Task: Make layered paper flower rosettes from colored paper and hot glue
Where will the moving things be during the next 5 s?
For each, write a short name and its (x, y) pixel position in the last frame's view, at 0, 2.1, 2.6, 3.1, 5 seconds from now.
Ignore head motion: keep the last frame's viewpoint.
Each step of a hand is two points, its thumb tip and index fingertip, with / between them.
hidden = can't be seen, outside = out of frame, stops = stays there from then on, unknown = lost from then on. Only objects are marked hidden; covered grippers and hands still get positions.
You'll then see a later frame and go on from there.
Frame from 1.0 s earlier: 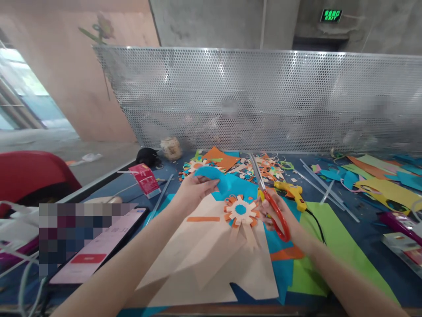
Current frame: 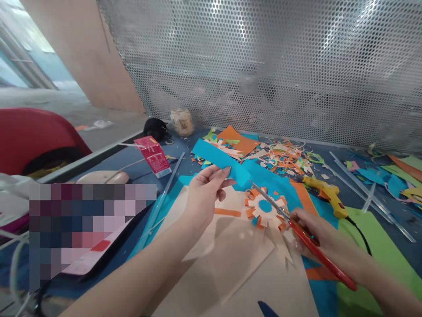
blue paper strip: (222, 162) (239, 177) (239, 174) (235, 166) (233, 159)
left hand: (233, 169)/(219, 176) (234, 173)/(231, 185) (241, 179)/(234, 186) (240, 176)/(233, 185) (242, 177)/(232, 181)

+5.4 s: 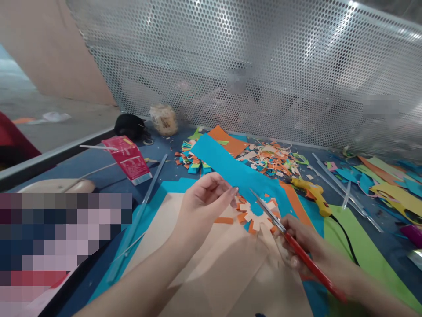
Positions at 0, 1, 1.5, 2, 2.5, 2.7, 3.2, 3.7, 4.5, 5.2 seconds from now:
blue paper strip: (226, 164) (222, 165) (224, 164) (222, 166) (221, 166) (222, 164) (221, 167) (223, 166) (223, 165) (220, 175)

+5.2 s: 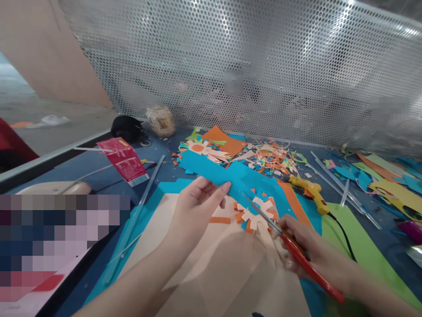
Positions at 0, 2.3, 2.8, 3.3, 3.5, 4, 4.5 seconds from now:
red and yellow handled scissors: (289, 241) (294, 232) (289, 232) (289, 230) (290, 232) (295, 231) (289, 242)
blue paper strip: (215, 174) (244, 205) (244, 205) (244, 205) (244, 205) (220, 178) (217, 176)
right hand: (276, 263)/(283, 246) (276, 240)/(284, 232) (276, 241)/(282, 231) (275, 243)/(285, 232) (278, 247)/(286, 235) (281, 241)/(280, 224) (276, 252)/(276, 231)

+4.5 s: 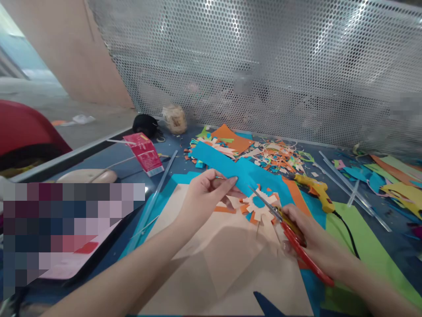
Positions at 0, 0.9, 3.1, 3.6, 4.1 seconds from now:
red and yellow handled scissors: (290, 234) (290, 233) (290, 234) (295, 229) (302, 222)
right hand: (278, 242)/(278, 223) (282, 245)/(282, 233) (280, 241)/(285, 238) unknown

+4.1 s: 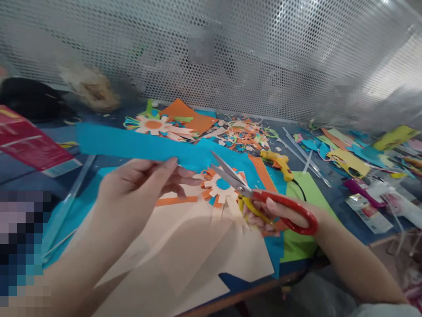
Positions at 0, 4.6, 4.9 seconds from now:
red and yellow handled scissors: (262, 198) (256, 209) (251, 209)
blue paper strip: (148, 148) (162, 143) (168, 147)
left hand: (180, 158)/(177, 173) (180, 162)/(170, 181) (192, 172)/(173, 183)
right hand: (266, 198)/(250, 216) (250, 218)/(257, 229) (245, 223)/(251, 230)

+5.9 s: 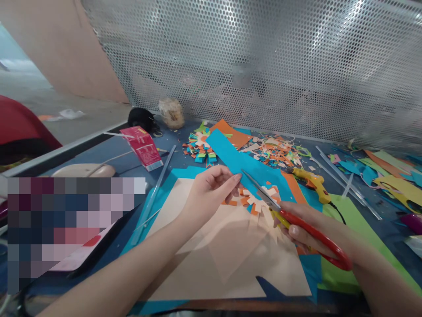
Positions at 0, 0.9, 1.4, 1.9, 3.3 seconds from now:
left hand: (242, 175)/(232, 185) (241, 174)/(232, 186) (240, 174)/(232, 185) (235, 168)/(229, 183) (238, 172)/(231, 187)
right hand: (283, 231)/(284, 230) (281, 225)/(289, 228) (276, 223)/(287, 228) (272, 223)/(283, 225) (272, 222)/(284, 226)

